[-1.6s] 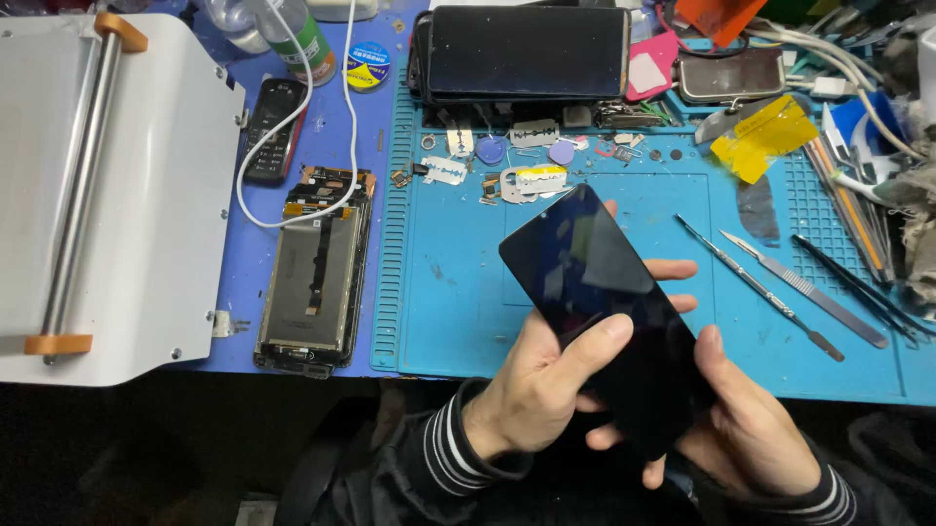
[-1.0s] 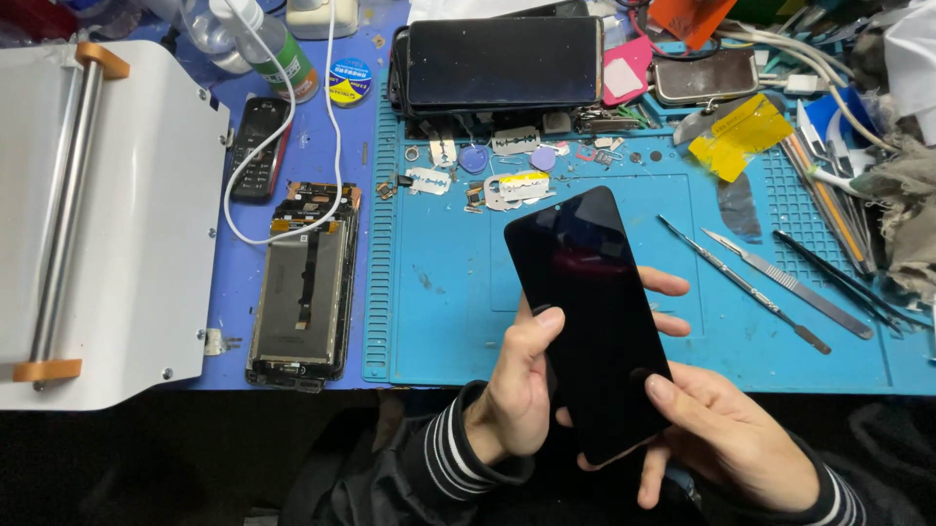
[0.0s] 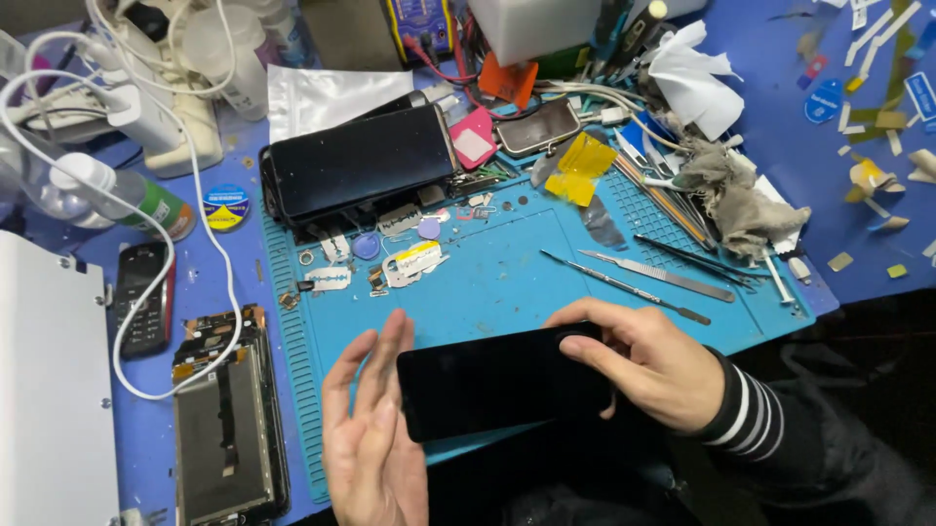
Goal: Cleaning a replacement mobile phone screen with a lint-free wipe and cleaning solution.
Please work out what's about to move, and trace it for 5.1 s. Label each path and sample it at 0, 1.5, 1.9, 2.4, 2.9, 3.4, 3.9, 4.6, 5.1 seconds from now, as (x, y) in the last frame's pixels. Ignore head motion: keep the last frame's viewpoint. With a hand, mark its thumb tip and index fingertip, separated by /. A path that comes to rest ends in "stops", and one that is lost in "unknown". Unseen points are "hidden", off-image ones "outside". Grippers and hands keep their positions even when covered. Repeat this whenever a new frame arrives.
black replacement phone screen: (505, 383) outside outside outside outside outside outside outside (488, 406)
white lint-free wipe: hidden outside outside outside outside outside outside (399, 444) (629, 331)
clear spray bottle: (51, 193) (51, 193) outside (351, 448) (356, 455) outside outside (53, 211) (53, 211)
left hand: (397, 416)/(371, 338) outside outside outside outside outside outside (354, 476)/(305, 431) (471, 443)/(442, 349)
right hand: (571, 348)/(549, 339) outside outside outside/(223, 490) outside/(224, 514) outside outside (424, 409)/(395, 393) (659, 342)/(651, 312)

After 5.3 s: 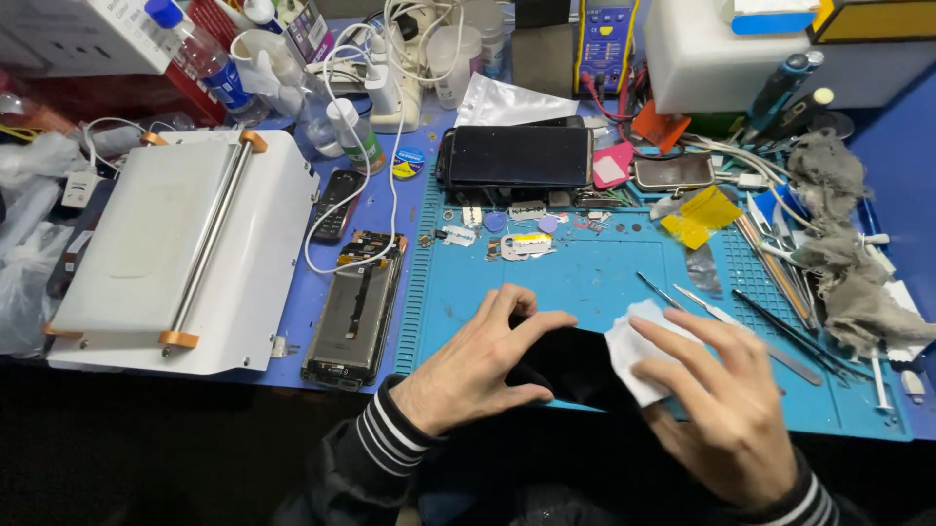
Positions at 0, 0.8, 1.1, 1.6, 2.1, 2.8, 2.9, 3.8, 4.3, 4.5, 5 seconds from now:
black replacement phone screen: (578, 368) (578, 303) (530, 284) (540, 267) (518, 331) (512, 330) (504, 321) (532, 322) (538, 300) (505, 268) (514, 329)
white lint-free wipe: (641, 351) (661, 314) (647, 313) (553, 296) (518, 253) (505, 229) (508, 250) (529, 226) (555, 216) (526, 273) (514, 245)
left hand: (540, 395)/(571, 319) (544, 325)/(616, 277) (471, 268)/(579, 252) (507, 268)/(514, 203) (529, 275)/(558, 220) (484, 281)/(521, 233) (482, 280)/(518, 230) (507, 285)/(519, 231) (514, 328)/(518, 267) (467, 264)/(481, 205) (496, 285)/(529, 227)
right hand: (640, 402)/(641, 374) (637, 330)/(648, 309) (635, 348)/(640, 318) (527, 466)/(539, 304) (472, 430)/(493, 255) (466, 381)/(494, 227) (469, 398)/(495, 249) (481, 380)/(517, 224) (504, 346)/(546, 211) (479, 404)/(502, 270) (475, 390)/(492, 247)

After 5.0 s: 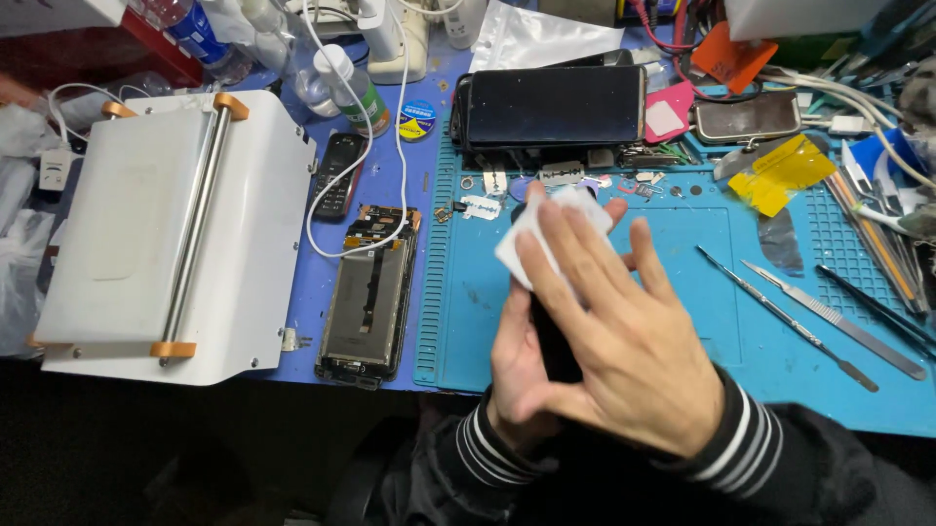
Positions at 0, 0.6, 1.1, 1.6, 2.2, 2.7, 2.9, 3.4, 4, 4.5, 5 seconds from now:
black replacement phone screen: (550, 329) (553, 319) (630, 377) (636, 384) (639, 376) (638, 373) (646, 376) (646, 375) (647, 378) (645, 378) (654, 379)
white lint-free wipe: (551, 234) (567, 240) (648, 297) (673, 303) (655, 292) (683, 299) (652, 286) (653, 285) (647, 289) (684, 301) (670, 293)
left hand: (528, 276)/(567, 203) (502, 279)/(561, 235) (587, 303)/(650, 270) (600, 312)/(666, 281) (600, 307)/(687, 306) (602, 300)/(664, 265) (606, 305)/(701, 317) (603, 305)/(687, 306) (604, 308)/(689, 312) (599, 301)/(688, 294) (619, 305)/(681, 272)
right hand: (506, 408)/(523, 236) (527, 406)/(545, 237) (698, 333)/(646, 285) (723, 334)/(680, 287) (695, 341)/(663, 279) (736, 330)/(692, 283) (690, 314)/(661, 271) (693, 316)/(662, 269) (692, 321)/(657, 275) (733, 336)/(689, 284) (713, 335)/(674, 273)

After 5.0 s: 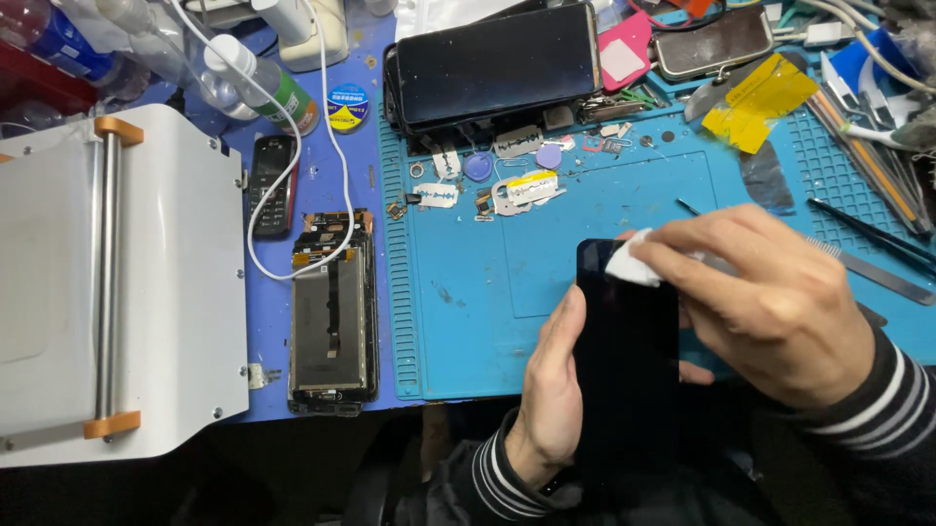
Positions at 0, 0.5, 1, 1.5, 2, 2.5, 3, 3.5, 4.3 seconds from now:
black replacement phone screen: (627, 358) (623, 358) (625, 357) (620, 360) (622, 362) (623, 373) (619, 350) (473, 233) (446, 267)
white lint-free wipe: (632, 262) (619, 275) (641, 253) (639, 282) (658, 298) (590, 296) (588, 271) (519, 335) (477, 353)
left hand: (579, 286)/(642, 235) (573, 286)/(640, 239) (573, 287)/(645, 245) (565, 284)/(643, 241) (573, 284)/(639, 239) (543, 291)/(611, 263) (522, 279)/(619, 233) (391, 227)/(398, 119) (375, 289)/(376, 163)
right hand: (684, 299)/(632, 242) (664, 302)/(618, 258) (699, 285)/(643, 235) (698, 318)/(644, 268) (722, 327)/(662, 283) (624, 321)/(587, 275) (634, 351)/(590, 248) (548, 389)/(507, 322) outside/(464, 338)

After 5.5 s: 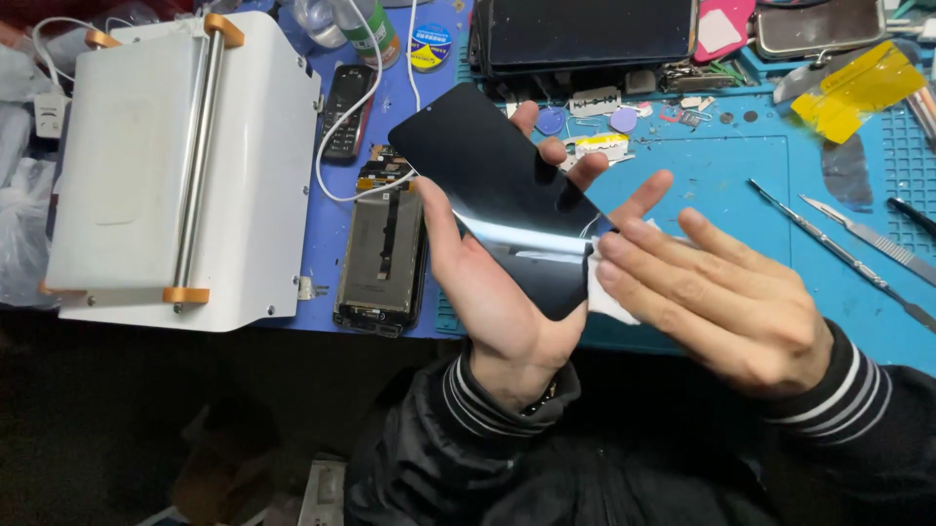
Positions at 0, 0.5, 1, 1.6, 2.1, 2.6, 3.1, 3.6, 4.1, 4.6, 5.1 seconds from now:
black replacement phone screen: (507, 202) (505, 202) (509, 196) (520, 204) (536, 224) (549, 176) (548, 181) (543, 172) (534, 179) (503, 164) (555, 238)
white lint-free wipe: (607, 285) (640, 264) (631, 264) (650, 248) (583, 194) (577, 191) (563, 241) (540, 220) (538, 235) (531, 212) (546, 95)
left hand: (422, 175)/(524, 108) (424, 179)/(538, 109) (431, 189)/(548, 108) (431, 194)/(548, 106) (473, 238)/(577, 144) (499, 204)/(626, 147) (480, 169)/(545, 71) (485, 191)/(577, 108) (461, 177)/(540, 98) (439, 184)/(500, 86) (468, 194)/(496, 97)
right hand: (629, 312)/(604, 271) (669, 299)/(631, 248) (661, 303)/(621, 247) (704, 286)/(664, 249) (539, 410)/(571, 200) (545, 394)/(564, 198) (555, 428)/(543, 255) (521, 434)/(515, 242) (523, 428)/(520, 249) (513, 405)/(518, 222) (502, 322)/(533, 110)

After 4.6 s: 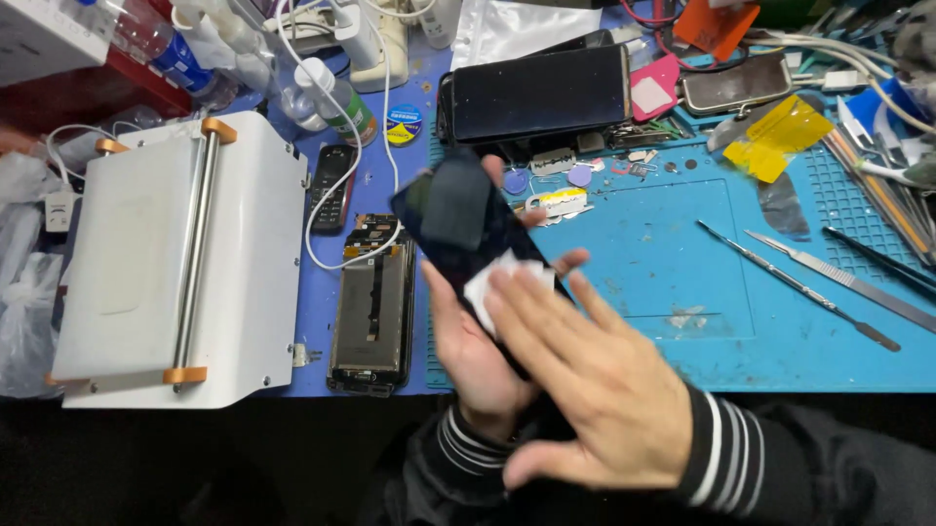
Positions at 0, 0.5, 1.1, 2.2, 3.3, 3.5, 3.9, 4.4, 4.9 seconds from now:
black replacement phone screen: (475, 245) (527, 307) (532, 214) (504, 249) (514, 272) (567, 234) (546, 255) (557, 255) (558, 256)
white lint-free wipe: (500, 288) (501, 194) (495, 246) (527, 276) (561, 298) (682, 330) (701, 306) (693, 348) (692, 353)
left hand: (420, 267)/(468, 182) (445, 275)/(466, 189) (454, 283)/(563, 233) (448, 261)/(482, 185) (443, 251)/(491, 197) (546, 291)/(493, 181) (569, 254)/(524, 213) (594, 263)/(532, 204) (595, 267)/(540, 205)
right hand: (496, 472)/(490, 298) (479, 391)/(492, 205) (496, 438)/(493, 259) (522, 431)/(523, 280) (604, 342)/(579, 292) (634, 329)/(633, 297) (709, 307)/(714, 287) (704, 314)/(690, 316) (689, 326)/(674, 307)

